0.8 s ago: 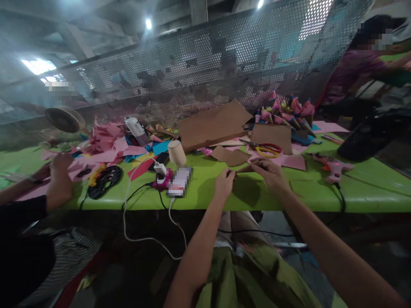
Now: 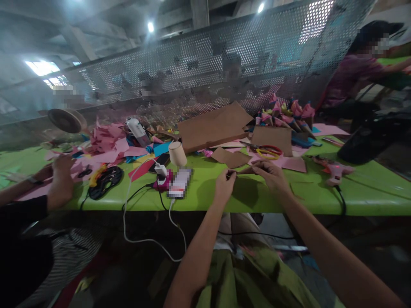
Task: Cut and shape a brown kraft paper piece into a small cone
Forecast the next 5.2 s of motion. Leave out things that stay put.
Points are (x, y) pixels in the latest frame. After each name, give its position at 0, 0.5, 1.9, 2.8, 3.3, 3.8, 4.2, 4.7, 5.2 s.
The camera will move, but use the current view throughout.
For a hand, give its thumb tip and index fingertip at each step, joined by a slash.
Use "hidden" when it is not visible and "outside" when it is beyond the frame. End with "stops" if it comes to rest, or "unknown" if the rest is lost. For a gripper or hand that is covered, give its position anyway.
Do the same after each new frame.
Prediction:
small brown kraft paper piece: (245, 171) (246, 171) (242, 170) (241, 172) (237, 172) (235, 167) (235, 170) stops
red and yellow handled scissors: (265, 152) (265, 152) (265, 152) (265, 152) (267, 153) (270, 155) (274, 156) (265, 167) (257, 178)
left hand: (235, 174)/(237, 174) (237, 176)/(239, 174) (240, 176)/(237, 169) (242, 181)/(243, 178) (240, 180)/(241, 176) stops
right hand: (252, 167)/(250, 171) (252, 167)/(250, 172) (249, 170)/(252, 169) (243, 176)/(243, 176) unknown

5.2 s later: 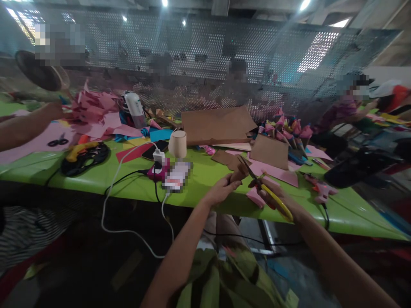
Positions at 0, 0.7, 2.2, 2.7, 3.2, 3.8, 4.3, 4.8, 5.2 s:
small brown kraft paper piece: (240, 173) (242, 174) (248, 184) (249, 187) (248, 184) (243, 177) (242, 176) (236, 168) (236, 169)
red and yellow handled scissors: (261, 184) (267, 187) (285, 198) (290, 200) (279, 191) (270, 183) (263, 182) (261, 187) (256, 185)
left hand: (242, 182)/(243, 177) (245, 184)/(245, 180) (250, 193)/(248, 195) (251, 197)/(249, 197) (251, 194)/(249, 194) (247, 187)/(244, 186) (245, 184)/(242, 187) (241, 176)/(237, 178) (240, 178)/(238, 177)
right hand: (256, 189)/(249, 189) (261, 196)/(255, 192) (278, 210)/(271, 200) (280, 212)/(277, 199) unknown

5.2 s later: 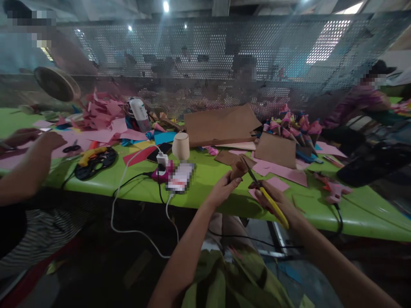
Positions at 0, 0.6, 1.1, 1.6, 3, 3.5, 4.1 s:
small brown kraft paper piece: (238, 169) (238, 170) (240, 171) (242, 173) (250, 182) (251, 187) (252, 190)
red and yellow handled scissors: (259, 186) (259, 186) (262, 188) (268, 190) (287, 202) (289, 203) (290, 208)
left hand: (243, 178)/(241, 177) (245, 179)/(243, 178) (246, 179)/(243, 180) (245, 181)/(246, 183) (248, 189)/(250, 192) (251, 196)/(250, 199) (247, 198)/(253, 194)
right hand: (252, 190)/(249, 189) (252, 191)/(249, 192) (253, 192)/(251, 194) (260, 196)/(258, 194) (280, 210)/(275, 201) (282, 214)/(275, 197) (283, 218)/(276, 203)

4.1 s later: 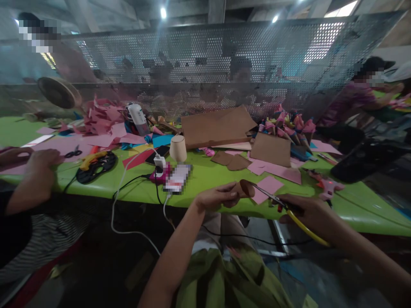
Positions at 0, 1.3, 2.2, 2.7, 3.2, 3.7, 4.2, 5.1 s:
small brown kraft paper piece: (244, 189) (248, 198) (239, 177) (237, 174) (239, 174) (241, 176) (230, 180) (228, 185)
red and yellow handled scissors: (283, 205) (282, 207) (265, 181) (265, 177) (271, 173) stops
left hand: (238, 196)/(245, 193) (241, 204)/(251, 201) (240, 185)/(242, 184) (241, 182)/(239, 177) (239, 183)/(236, 175) (237, 179)/(230, 181) (222, 182)/(222, 169) (233, 207)/(236, 193)
right hand: (276, 215)/(270, 201) (275, 216)/(268, 202) (264, 182)/(256, 175) (255, 173)/(249, 170) (245, 173)/(246, 168) (252, 186)/(248, 186) (255, 195)/(248, 188) (254, 187)/(248, 177)

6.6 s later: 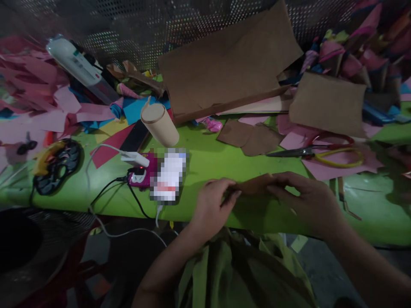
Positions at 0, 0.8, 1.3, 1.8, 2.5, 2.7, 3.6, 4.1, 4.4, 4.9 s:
small brown kraft paper piece: (252, 185) (255, 181) (252, 181) (235, 176) (235, 176) (235, 176) (235, 176) (235, 176) (235, 176) (239, 177)
left hand: (239, 192)/(240, 188) (241, 188)/(242, 173) (250, 217)/(245, 193) (229, 199)/(230, 187) (226, 200)/(229, 188) (228, 200)/(230, 188) (230, 202)/(231, 189) (226, 198)/(232, 185) (224, 197)/(231, 185) (237, 199)/(242, 182)
right hand: (267, 184)/(264, 185) (275, 176)/(269, 164) (275, 174)/(258, 171) (273, 195)/(261, 172) unknown

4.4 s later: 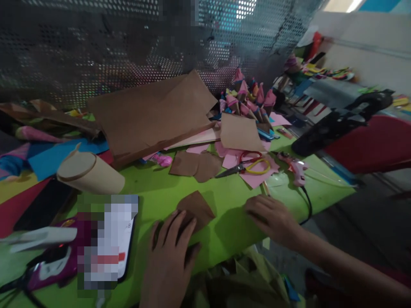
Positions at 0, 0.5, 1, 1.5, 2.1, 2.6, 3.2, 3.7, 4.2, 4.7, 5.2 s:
small brown kraft paper piece: (196, 210) (200, 211) (206, 212) (212, 215) (213, 211) stops
yellow pencil: (266, 190) (266, 190) (284, 198) (236, 188) (236, 187) (235, 187) (234, 186) (236, 186) (239, 188) (244, 191) (243, 191)
left hand: (191, 239)/(195, 221) (204, 235)/(204, 213) (219, 239)/(212, 213) (230, 243)/(218, 213) (232, 245)/(217, 216) (231, 245)/(216, 218) (229, 243)/(216, 218) (229, 243)/(216, 218) (229, 243)/(215, 218) (223, 237)/(215, 215) (207, 232)/(214, 214)
right hand: (249, 211)/(243, 213) (273, 185)/(261, 187) (299, 188)/(281, 184) (226, 185)/(224, 187) (216, 191)/(225, 190) (217, 190)/(224, 190) (215, 190)/(223, 190) (217, 190)/(224, 191) (221, 193)/(227, 195) (229, 201)/(234, 203) (228, 199)/(234, 200)

